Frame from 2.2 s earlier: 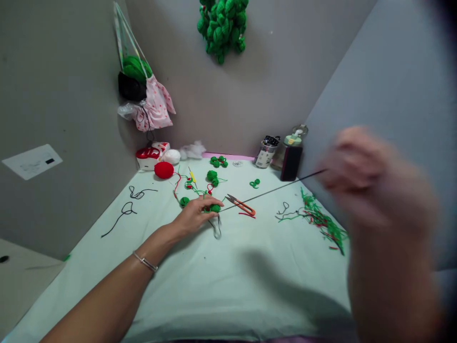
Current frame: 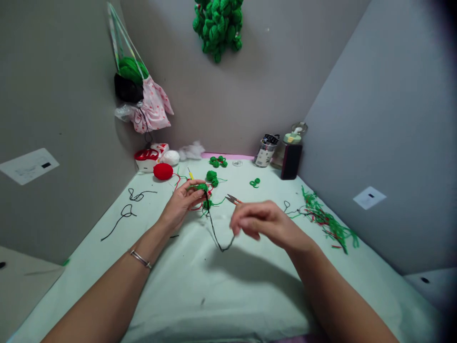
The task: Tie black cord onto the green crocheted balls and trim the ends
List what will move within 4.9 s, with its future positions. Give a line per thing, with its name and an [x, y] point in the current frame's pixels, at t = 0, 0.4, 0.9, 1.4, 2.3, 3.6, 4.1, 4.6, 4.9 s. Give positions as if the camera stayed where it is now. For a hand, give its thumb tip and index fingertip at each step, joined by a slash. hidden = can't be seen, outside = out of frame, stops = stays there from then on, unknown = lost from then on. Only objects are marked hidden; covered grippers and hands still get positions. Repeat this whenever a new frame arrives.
green crocheted ball: [201, 189] [211, 196] [205, 194] [206, 197] [211, 195] [199, 190] [212, 195] stops
long black cord: [219, 244] [214, 227] [232, 216] [253, 231] [223, 231] [312, 198] [231, 225] [228, 228] [227, 226]
left hand: [206, 189]/[204, 184] [218, 202]/[215, 192] [211, 200]/[207, 189] [212, 204]/[208, 195] [215, 201]/[210, 191] [203, 192]/[203, 185] [213, 196]/[213, 190] stops
right hand: [239, 223]/[232, 231] [215, 212]/[212, 205] [238, 203]/[232, 209] [288, 211]/[276, 218] [224, 214]/[224, 220] unknown

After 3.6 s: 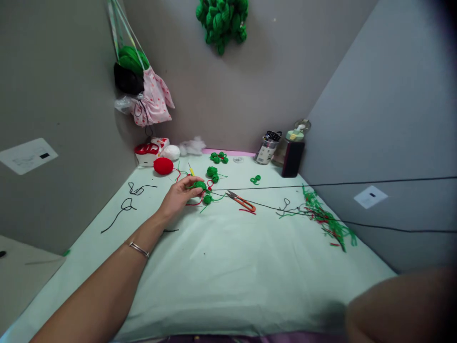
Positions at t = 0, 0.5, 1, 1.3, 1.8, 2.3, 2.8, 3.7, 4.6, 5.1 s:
green crocheted ball: [200, 186] [213, 190] [212, 191] [213, 190] [217, 196] [222, 200] [217, 196] stops
long black cord: [314, 195] [232, 220] [228, 223] [227, 221] [229, 224] [229, 223] [229, 222] [226, 219] [220, 222] [219, 223]
left hand: [204, 188]/[204, 181] [214, 192]/[214, 185] [214, 190]/[214, 185] [215, 192]/[216, 185] [222, 201]/[223, 191] [224, 204]/[228, 194] [221, 198]/[222, 189] [213, 188]/[218, 185] [220, 190]/[219, 188] [218, 191]/[218, 187]

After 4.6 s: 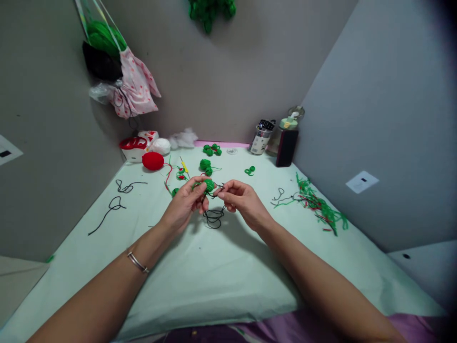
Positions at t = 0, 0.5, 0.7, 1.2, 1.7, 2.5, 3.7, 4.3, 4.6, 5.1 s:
green crocheted ball: [208, 186] [207, 187] [208, 192] [205, 196] [207, 195] [206, 196] [204, 196] stops
left hand: [211, 183]/[211, 181] [209, 184]/[210, 180] [214, 189]/[215, 188] [219, 196]/[216, 197] [216, 191]/[213, 193] [220, 193]/[216, 198] [219, 193]/[216, 197] [211, 188]/[210, 193] [218, 196]/[215, 199] [218, 199]/[215, 202]
right hand: [218, 193]/[224, 194] [221, 192]/[227, 192] [222, 190]/[227, 191] [218, 194]/[225, 193] [221, 188]/[228, 189] [226, 195]/[227, 199] [226, 198]/[227, 202] [233, 195]/[233, 197] [232, 194]/[233, 197] [228, 196]/[230, 199]

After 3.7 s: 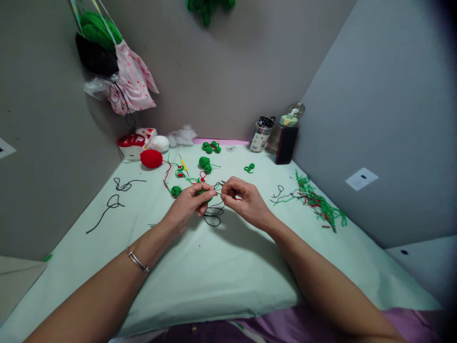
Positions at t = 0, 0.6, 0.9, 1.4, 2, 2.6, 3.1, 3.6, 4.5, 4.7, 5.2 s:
green crocheted ball: [203, 193] [201, 193] [200, 195] [201, 196] [201, 196] [192, 191] [192, 192] [193, 196] [197, 196] stops
left hand: [218, 191]/[215, 195] [210, 186]/[209, 190] [217, 194]/[214, 197] [217, 196]/[214, 199] [218, 196]/[214, 201] [208, 185]/[206, 188] [210, 186]/[208, 189] [211, 187]/[208, 190] [213, 191]/[213, 193] stops
right hand: [225, 196]/[227, 200] [232, 192]/[232, 195] [231, 192]/[232, 195] [227, 194]/[229, 197] [222, 196]/[222, 198] [230, 196]/[220, 194] [231, 192]/[231, 192] [228, 184]/[227, 187] [216, 195]/[213, 194] [217, 195]/[214, 197] [217, 195]/[215, 198]

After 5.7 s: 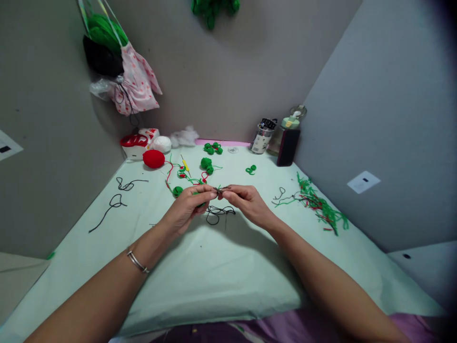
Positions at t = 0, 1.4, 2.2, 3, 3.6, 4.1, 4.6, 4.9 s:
green crocheted ball: [200, 196] [199, 194] [202, 190] [200, 183] [147, 163] [185, 169] [204, 182] [205, 185]
long black cord: [218, 213] [217, 214] [217, 213] [214, 207] [235, 168] [243, 190] [220, 203] [226, 206]
orange-handled thread snips: [226, 193] [236, 188] [242, 186] [246, 188] [250, 189] stops
left hand: [219, 194]/[219, 197] [219, 192]/[215, 198] [206, 183]/[215, 180] [200, 173]/[204, 177] [145, 155]/[142, 156] [186, 168]/[189, 161] [204, 178]/[207, 174] [211, 185]/[210, 179]
right hand: [222, 193]/[220, 202] [225, 197]/[224, 199] [239, 184]/[237, 185] [232, 199]/[232, 201] [311, 160]/[315, 159] [278, 159]/[278, 159] [217, 191]/[215, 199] [222, 194]/[217, 201]

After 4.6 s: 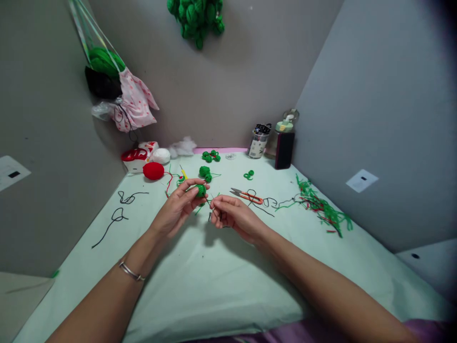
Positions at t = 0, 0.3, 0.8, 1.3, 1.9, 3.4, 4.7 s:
green crocheted ball: [200, 191] [202, 195] [203, 190] [208, 196] [212, 201] [206, 193] [207, 194]
long black cord: [216, 212] [222, 215] [228, 216] [217, 229] [216, 227] [214, 229] [212, 227]
left hand: [200, 188]/[203, 183] [207, 195]/[207, 188] [201, 189]/[206, 184] [208, 195]/[211, 188] [216, 204]/[211, 195] [206, 192]/[204, 189] [208, 195]/[207, 192]
right hand: [213, 200]/[212, 208] [217, 204]/[213, 210] [235, 185]/[228, 184] [225, 198]/[220, 201] [221, 205]/[220, 208] [215, 199]/[218, 206] [211, 205]/[216, 209]

